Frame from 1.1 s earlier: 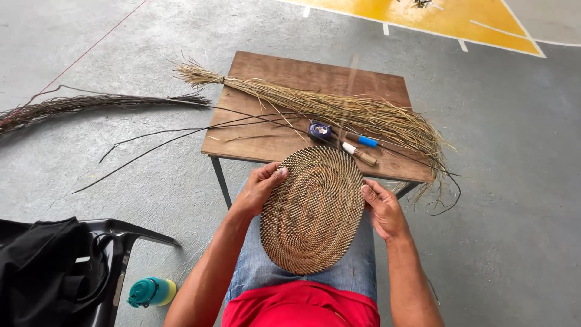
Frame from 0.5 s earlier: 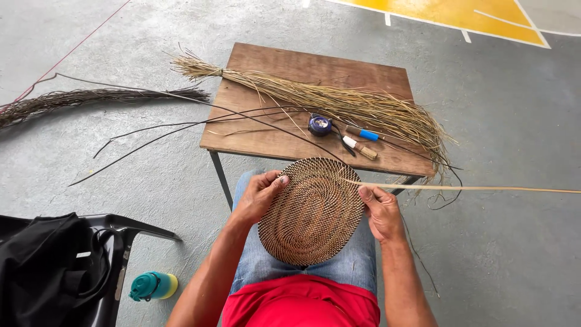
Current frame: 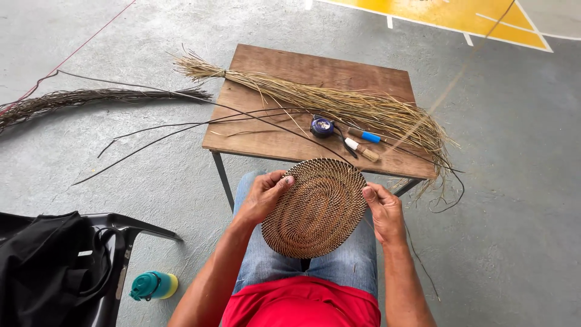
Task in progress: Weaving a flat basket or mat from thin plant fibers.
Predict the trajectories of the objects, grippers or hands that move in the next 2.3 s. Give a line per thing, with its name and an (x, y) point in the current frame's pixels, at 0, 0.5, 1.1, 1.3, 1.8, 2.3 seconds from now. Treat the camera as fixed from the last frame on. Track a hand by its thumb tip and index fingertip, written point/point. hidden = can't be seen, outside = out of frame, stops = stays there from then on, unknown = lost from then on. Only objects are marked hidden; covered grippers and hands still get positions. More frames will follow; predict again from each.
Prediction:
oval woven fiber mat: (314, 208) (322, 196) (321, 211) (329, 212) stops
left hand: (290, 179)/(297, 180) (295, 189)/(300, 180) (312, 205)/(311, 196) (325, 203)/(322, 198) (323, 200)/(321, 196) (332, 202)/(333, 194)
right hand: (367, 190)/(362, 183) (360, 194)/(363, 185) (352, 216)/(355, 210) (359, 214)/(361, 208) (347, 210)/(349, 207) (346, 207)/(346, 201)

